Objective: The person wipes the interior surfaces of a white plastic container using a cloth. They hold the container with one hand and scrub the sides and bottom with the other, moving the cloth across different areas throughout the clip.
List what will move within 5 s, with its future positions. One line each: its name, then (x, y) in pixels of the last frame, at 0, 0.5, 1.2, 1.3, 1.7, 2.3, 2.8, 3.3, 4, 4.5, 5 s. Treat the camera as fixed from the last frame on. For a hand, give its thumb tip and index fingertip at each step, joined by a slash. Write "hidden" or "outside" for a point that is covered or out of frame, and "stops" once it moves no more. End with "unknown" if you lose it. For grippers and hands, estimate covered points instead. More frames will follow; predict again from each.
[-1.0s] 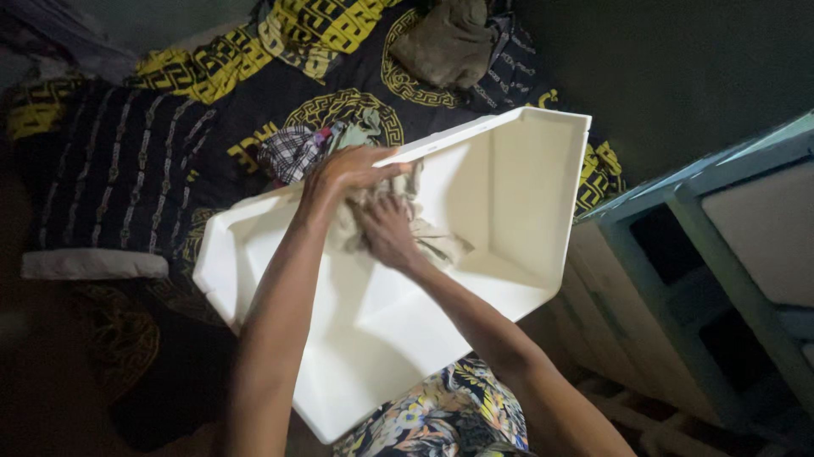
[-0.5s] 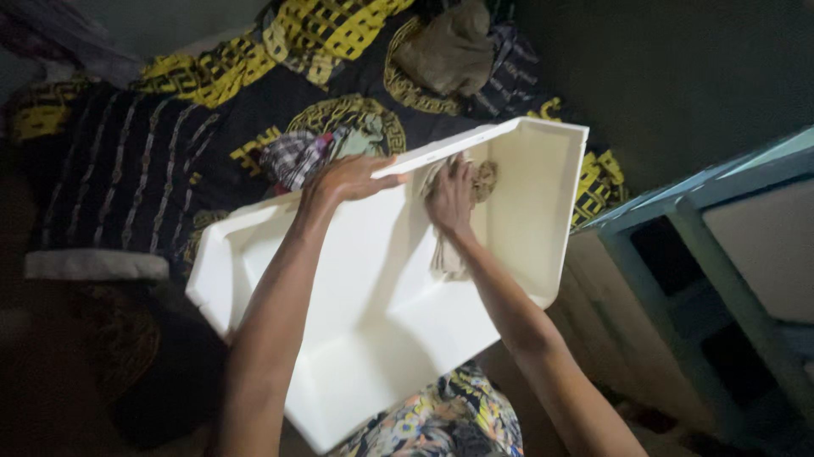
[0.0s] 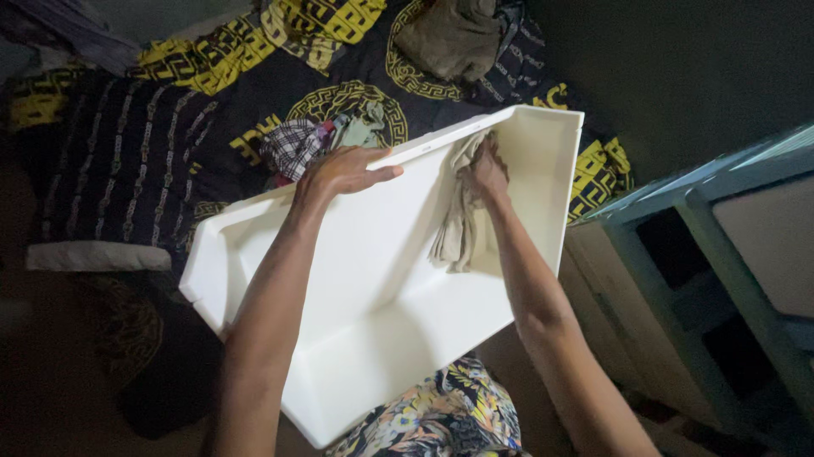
beige cleaning cloth: (463, 201) (464, 240) (472, 185) (475, 193) (476, 233) (518, 191) (554, 231) (513, 205) (476, 270) (431, 307) (550, 343)
left hand: (401, 175)/(387, 151) (396, 176)/(381, 153) (399, 176)/(385, 150) (398, 176)/(383, 150) (401, 175)/(386, 150) (416, 181)/(403, 151) (421, 181)/(409, 149) (420, 184)/(407, 152) (416, 195)/(403, 159) (425, 192)/(414, 156) (415, 178)/(403, 144)
right hand: (464, 172)/(492, 137) (459, 232)/(487, 214) (462, 160)/(484, 126) (463, 166)/(490, 132) (476, 235)/(491, 213) (524, 197)/(513, 176) (553, 239)/(544, 211) (500, 208)/(504, 178) (469, 275)/(480, 270) (440, 323)/(444, 303) (549, 348)/(545, 335)

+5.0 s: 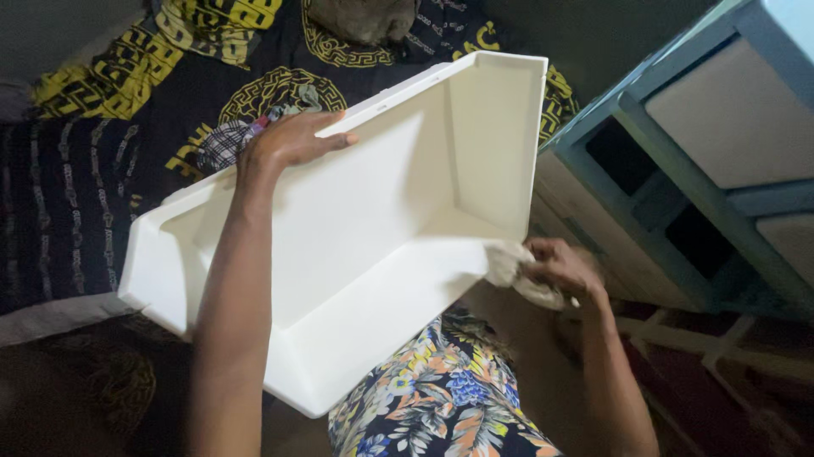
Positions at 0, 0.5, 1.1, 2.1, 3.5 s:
beige cleaning cloth: (521, 272) (400, 251) (395, 253) (377, 261) (509, 292)
right hand: (521, 276)/(516, 266) (459, 202)/(458, 198) (448, 232)/(452, 215) (406, 245)/(415, 231) (505, 284)/(491, 255)

